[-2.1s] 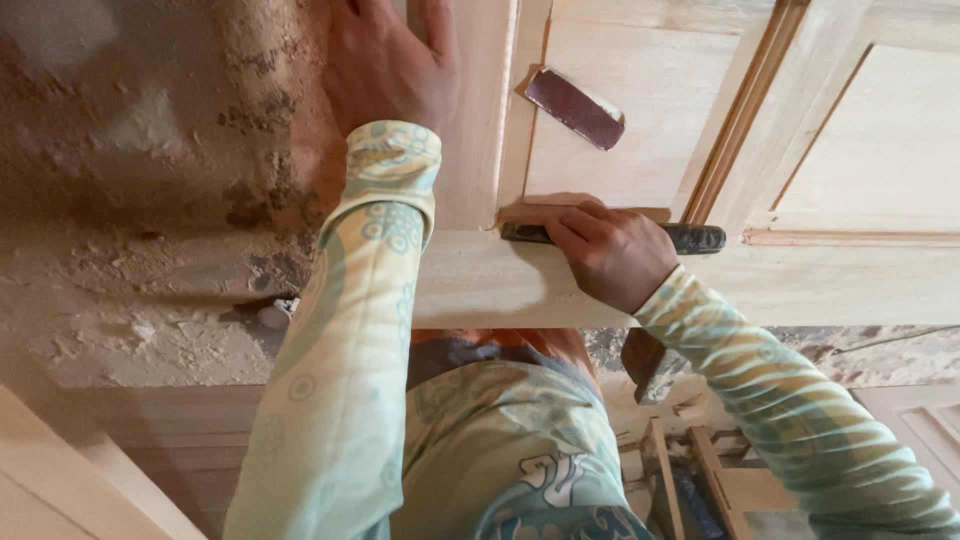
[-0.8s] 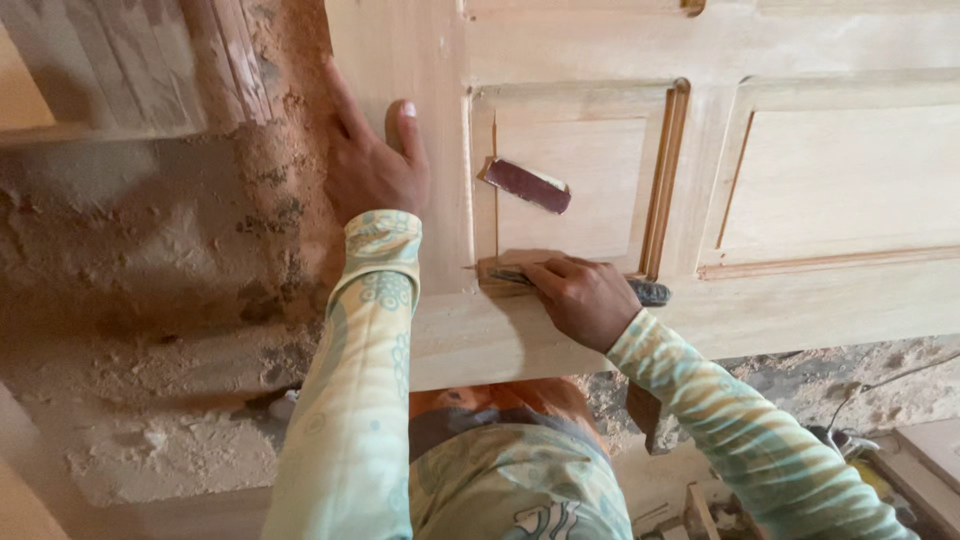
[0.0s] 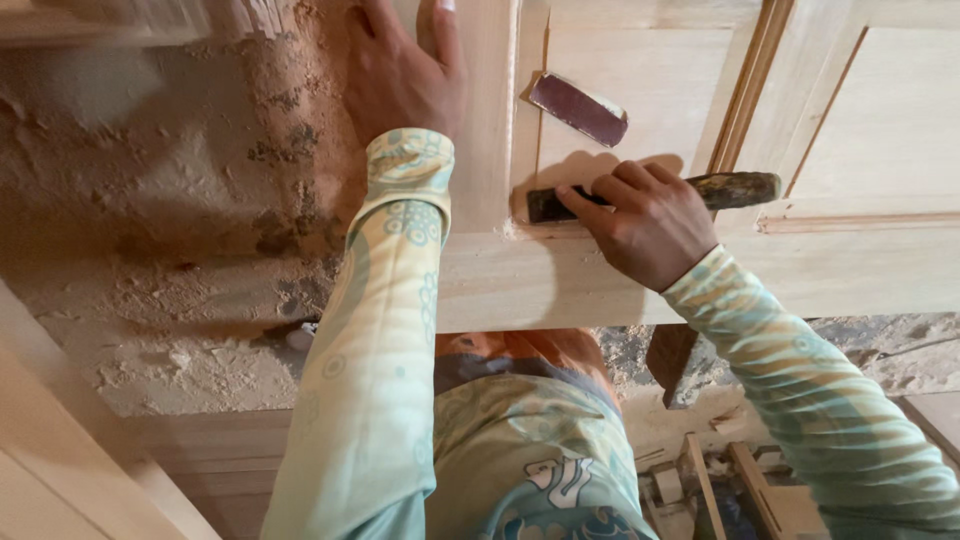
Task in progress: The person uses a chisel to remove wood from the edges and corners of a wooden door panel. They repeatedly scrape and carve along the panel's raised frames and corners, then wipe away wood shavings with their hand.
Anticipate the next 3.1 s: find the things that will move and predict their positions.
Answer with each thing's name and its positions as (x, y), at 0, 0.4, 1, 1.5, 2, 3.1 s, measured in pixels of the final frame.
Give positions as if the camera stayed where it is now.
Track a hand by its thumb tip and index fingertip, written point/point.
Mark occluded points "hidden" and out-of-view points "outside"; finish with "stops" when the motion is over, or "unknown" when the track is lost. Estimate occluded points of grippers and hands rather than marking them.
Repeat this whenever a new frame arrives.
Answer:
wide chisel with black and yellow handle: (654, 197) (638, 204) (635, 194) (634, 207) (626, 231) (627, 275)
right hand: (591, 208)/(562, 188) (587, 221)/(556, 191) (583, 215)/(556, 187) (579, 224)/(553, 196) (574, 224)/(565, 191) (573, 262)/(564, 239)

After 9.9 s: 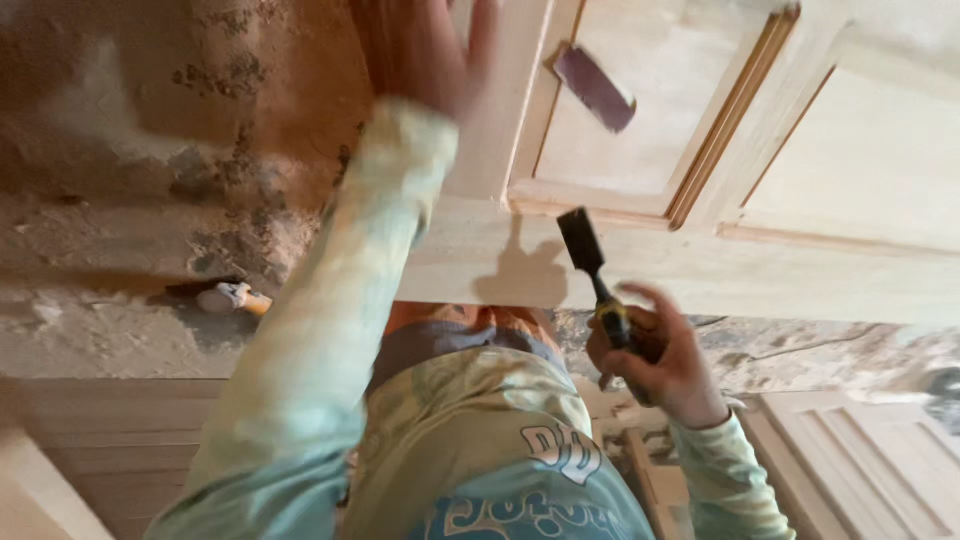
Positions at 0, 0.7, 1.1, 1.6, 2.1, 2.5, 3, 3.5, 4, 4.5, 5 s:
wide chisel with black and yellow handle: (606, 300) (611, 260) (606, 245) (612, 245) (610, 246) (600, 250) (604, 258) (602, 262) (594, 267) (576, 277) (593, 281)
left hand: (471, 25)/outside (635, 269)/(635, 229) (633, 240)/(629, 216) (638, 239)/(636, 212) (635, 239)/(630, 217) (628, 254)/(630, 225) (615, 263)/(624, 244) (603, 270)/(609, 256) (601, 271)/(602, 262) (589, 280)/(585, 274) (604, 291)/(611, 278)
right hand: (610, 360)/(619, 290) (640, 291)/(634, 268) (643, 271)/(632, 251) (647, 270)/(632, 249) (645, 266)/(628, 242) (635, 280)/(622, 259) (724, 231)/(662, 248) (710, 242)/(659, 253) (702, 253)/(649, 263) (656, 270)/(622, 272) (631, 306)/(626, 291)

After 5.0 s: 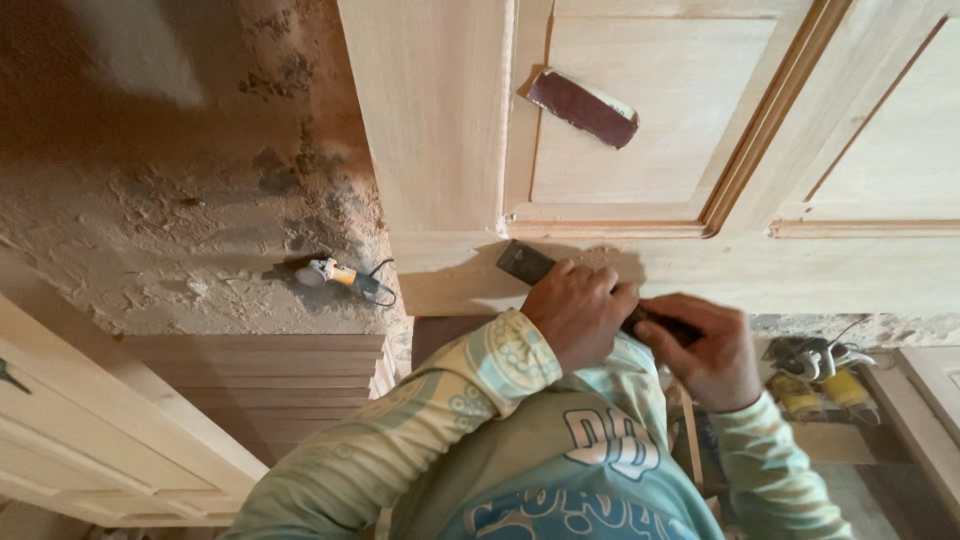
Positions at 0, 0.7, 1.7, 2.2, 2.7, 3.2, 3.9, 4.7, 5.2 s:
wide chisel with black and yellow handle: (600, 300) (601, 289) (581, 295) (593, 304) (698, 273) (586, 180) (577, 186) (567, 180) (564, 176)
left hand: (608, 314)/(619, 299) (612, 303)/(615, 289) (592, 309)/(594, 303) (604, 313)/(615, 296) (676, 309)/(687, 247) (418, 192)/(358, 157) (418, 194)/(375, 154) stops
right hand: (642, 327)/(640, 309) (643, 306)/(641, 290) (621, 316)/(616, 307) (640, 334)/(646, 311) (685, 285)/(649, 225) (592, 148)/(575, 150) (565, 150)/(563, 162) (549, 146)/(552, 157) (544, 145)/(547, 157)

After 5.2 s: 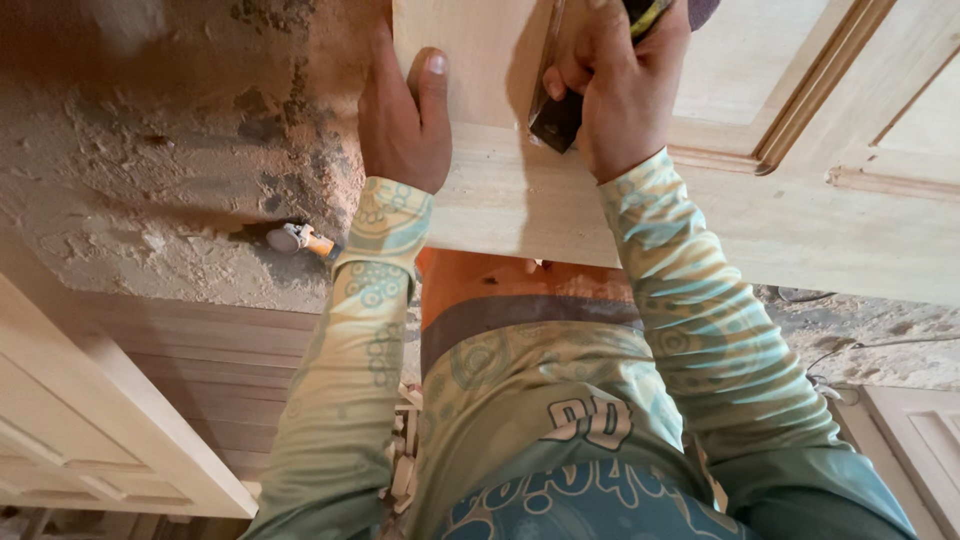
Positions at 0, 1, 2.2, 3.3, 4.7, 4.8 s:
wide chisel with black and yellow handle: (624, 45) (619, 38) (676, 24) (666, 25) (595, 43) (594, 43)
left hand: (432, 61)/(379, 20) (432, 62)/(385, 9) (442, 62)/(404, 25) (445, 63)/(405, 28) (445, 57)/(415, 34) (440, 57)/(406, 29)
right hand: outside/(607, 17) outside outside/(666, 11) outside (588, 10)/(590, 19) (582, 16)/(582, 24)

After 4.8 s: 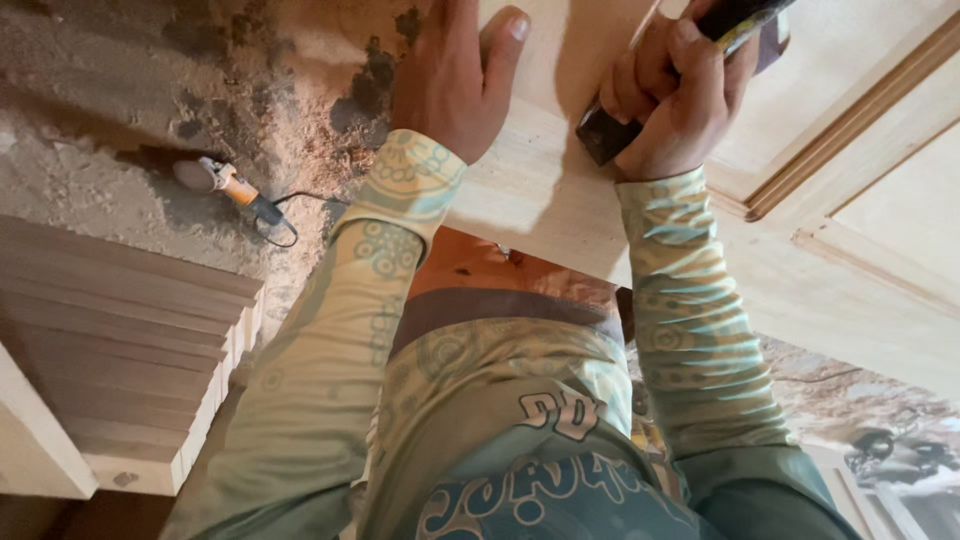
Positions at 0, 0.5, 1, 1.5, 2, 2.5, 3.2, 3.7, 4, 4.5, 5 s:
wide chisel with black and yellow handle: (690, 57) (722, 56) (837, 111) (721, 62) (701, 57) (691, 49) (688, 61) (674, 60) (665, 59) stops
left hand: (516, 20)/outside (515, 25)/outside (570, 132)/outside (517, 24)/outside (520, 24)/outside (518, 20)/outside (537, 4)/outside (527, 16)/outside stops
right hand: (687, 26)/(687, 35) (709, 47)/(709, 22) (880, 104)/(811, 94) (800, 12)/(731, 52) outside/(736, 8) outside outside outside/(719, 18) outside/(695, 30) outside/(689, 22) outside/(701, 31)

